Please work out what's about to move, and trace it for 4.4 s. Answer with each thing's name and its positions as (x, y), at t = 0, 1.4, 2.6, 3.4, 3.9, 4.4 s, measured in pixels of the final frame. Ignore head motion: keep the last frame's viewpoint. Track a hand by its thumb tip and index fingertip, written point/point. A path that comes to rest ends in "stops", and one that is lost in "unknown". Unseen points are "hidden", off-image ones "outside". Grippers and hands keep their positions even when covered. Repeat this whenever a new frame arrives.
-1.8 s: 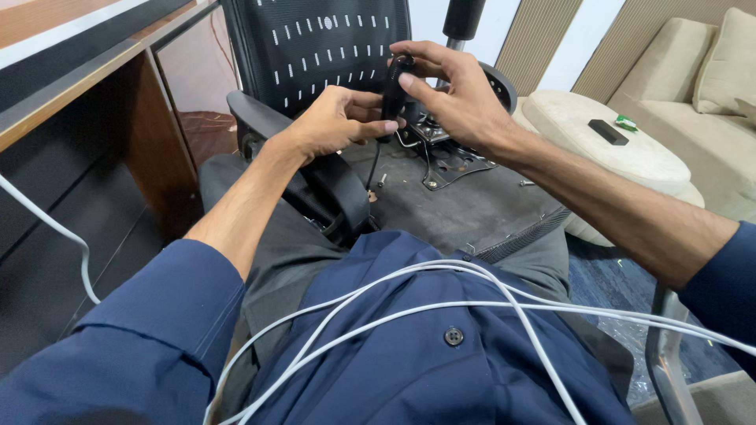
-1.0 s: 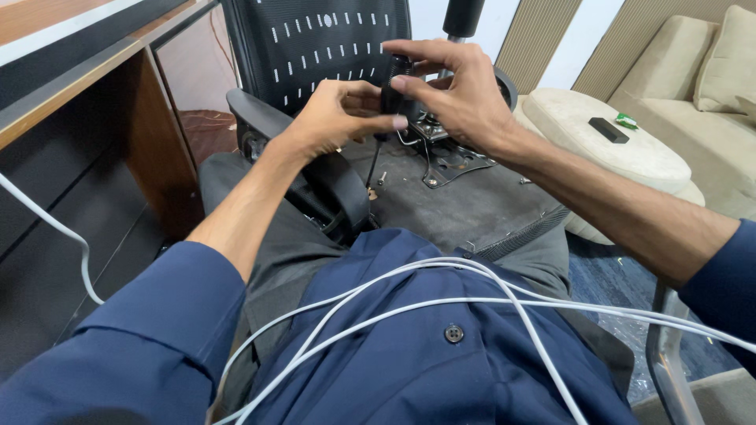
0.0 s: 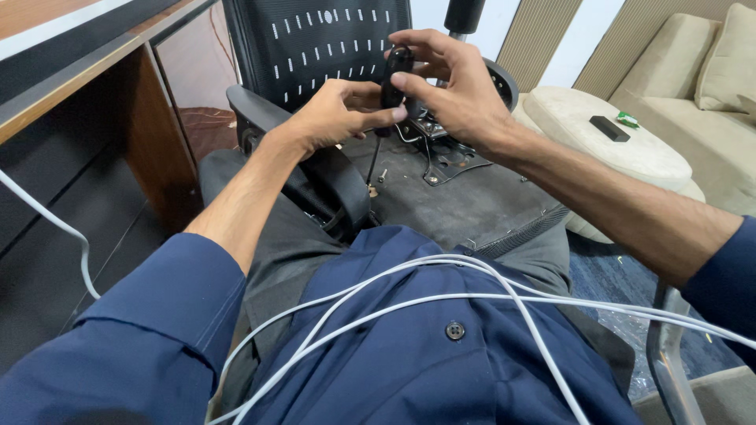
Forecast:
left hand: (397, 119)/(389, 103) (398, 132)/(385, 118) (405, 117)/(408, 105) (401, 134)/(377, 123) (399, 127)/(383, 111) (401, 129)/(383, 113)
right hand: (398, 81)/(391, 41) (412, 80)/(405, 56) (412, 70)/(402, 37) (403, 89)/(395, 53) (404, 89)/(400, 40) (401, 87)/(397, 46)

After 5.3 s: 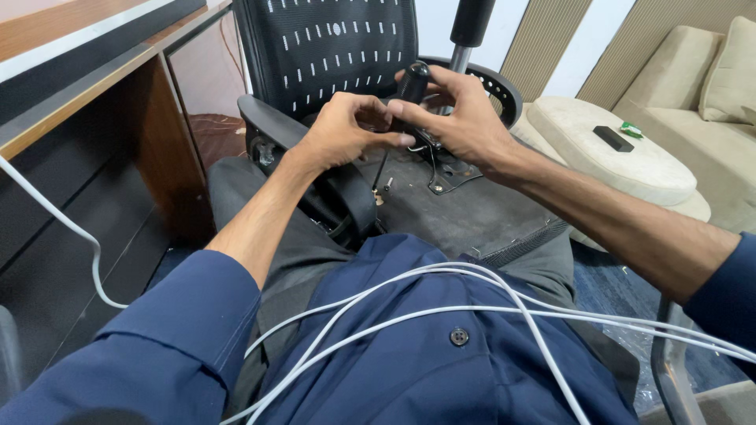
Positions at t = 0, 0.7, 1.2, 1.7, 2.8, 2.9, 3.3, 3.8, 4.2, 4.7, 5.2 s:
left hand: (405, 142)/(389, 127) (404, 141)/(395, 119) (406, 133)/(399, 114) (406, 128)/(397, 112) (404, 129)/(404, 112) (402, 138)/(394, 123) (409, 137)/(403, 130) (408, 135)/(405, 121) (407, 133)/(405, 122) (406, 128)/(407, 114) (407, 128)/(408, 109)
right hand: (399, 114)/(401, 83) (401, 110)/(415, 61) (408, 106)/(420, 65) (410, 104)/(425, 58) (413, 101)/(423, 58) (402, 108)/(412, 64) (405, 103)/(410, 60) (406, 107)/(411, 65) (410, 107)/(419, 59) (411, 104)/(425, 50) (405, 111)/(410, 69)

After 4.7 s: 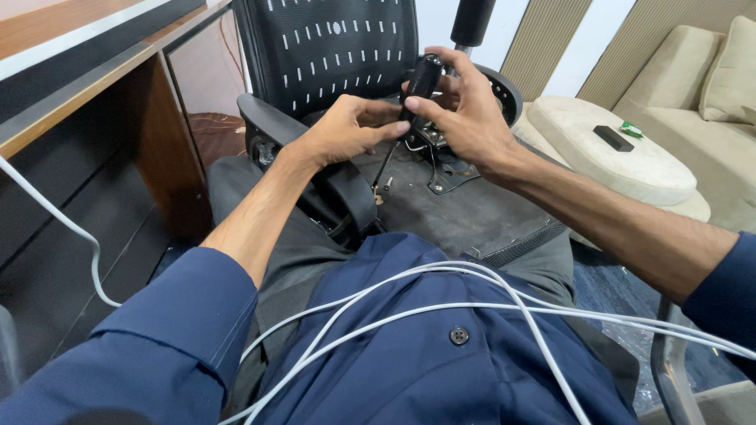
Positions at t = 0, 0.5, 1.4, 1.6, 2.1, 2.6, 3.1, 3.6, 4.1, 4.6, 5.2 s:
black-handled screwdriver: (409, 111) (407, 113) (395, 116) (402, 110) (405, 112) (397, 111) (403, 112) (407, 114) (424, 106) (448, 113) (463, 127)
metal screw: (374, 190) (374, 190) (374, 190) (374, 190) (374, 190) (374, 190) (374, 190) (374, 190) (378, 197) (396, 200) (419, 204)
left hand: (407, 129)/(408, 114) (407, 128)/(409, 110) (408, 148)/(378, 135) (412, 130)/(408, 124) (409, 136)/(407, 122) (407, 131)/(403, 126) (409, 133)/(397, 130) (414, 155)/(393, 125) (372, 197)/(370, 167) (396, 192)/(390, 181) (420, 200)/(423, 190)
right hand: (412, 105)/(426, 50) (406, 111)/(411, 69) (402, 115)/(405, 94) (411, 103)/(416, 64) (410, 101)/(429, 59) (401, 112)/(407, 77) (408, 105)/(416, 68) (405, 104)/(409, 68) (421, 88)/(431, 58) (448, 93)/(461, 65) (467, 110)/(483, 83)

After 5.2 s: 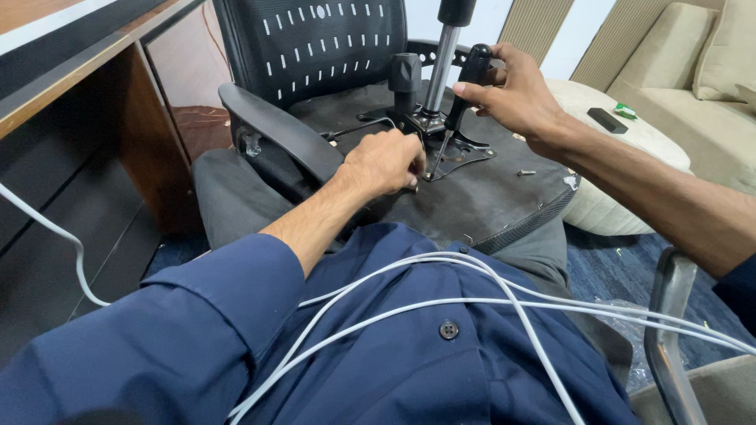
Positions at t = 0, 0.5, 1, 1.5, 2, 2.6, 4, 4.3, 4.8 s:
left hand: (414, 185)/(416, 175) (394, 141)/(390, 136) (440, 151)/(442, 134) (444, 127)/(446, 111) (459, 113)/(458, 101) (452, 120)/(455, 109) (462, 109)/(460, 95) (463, 120)/(448, 100) (478, 121)/(448, 112)
right hand: (461, 90)/(477, 61) (467, 75)/(495, 42) (464, 86)/(485, 55) (456, 88)/(466, 39) (454, 77)/(451, 42) (456, 86)/(452, 55) (468, 91)/(462, 51) (469, 91)/(471, 65) (462, 95)/(467, 49)

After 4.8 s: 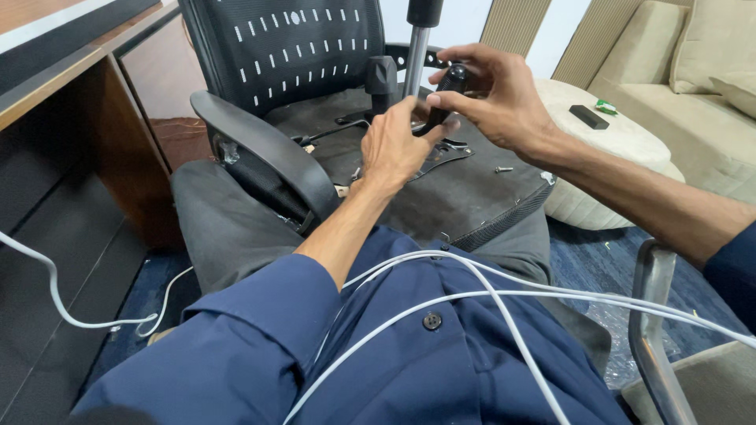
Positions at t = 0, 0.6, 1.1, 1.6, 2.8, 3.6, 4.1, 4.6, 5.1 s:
left hand: (454, 126)/(425, 118) (452, 121)/(437, 105) (453, 122)/(436, 102) (451, 127)/(427, 108) (442, 118)/(436, 95) (449, 127)/(430, 109) stops
right hand: (436, 101)/(439, 56) (437, 100)/(447, 68) (440, 104)/(442, 71) (436, 103)/(436, 68) (443, 87)/(436, 51) (435, 106)/(433, 77) (441, 100)/(435, 73) stops

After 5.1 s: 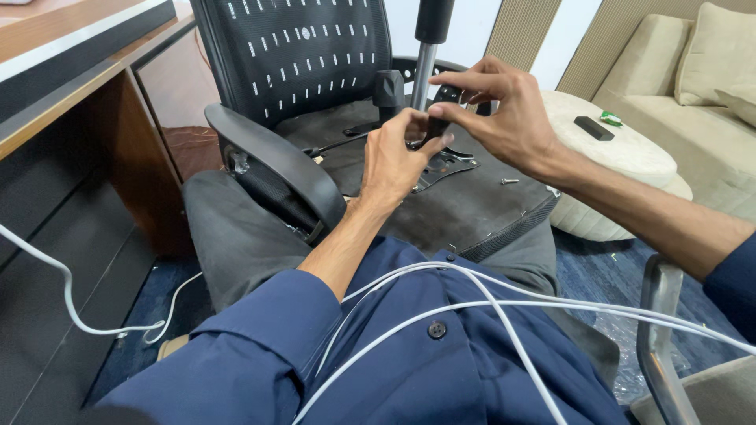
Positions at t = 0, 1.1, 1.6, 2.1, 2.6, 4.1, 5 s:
left hand: (449, 138)/(430, 123) (450, 137)/(438, 119) (450, 141)/(430, 124) (450, 140)/(431, 121) (454, 135)/(433, 117) (453, 135)/(434, 118) (452, 120)/(438, 110)

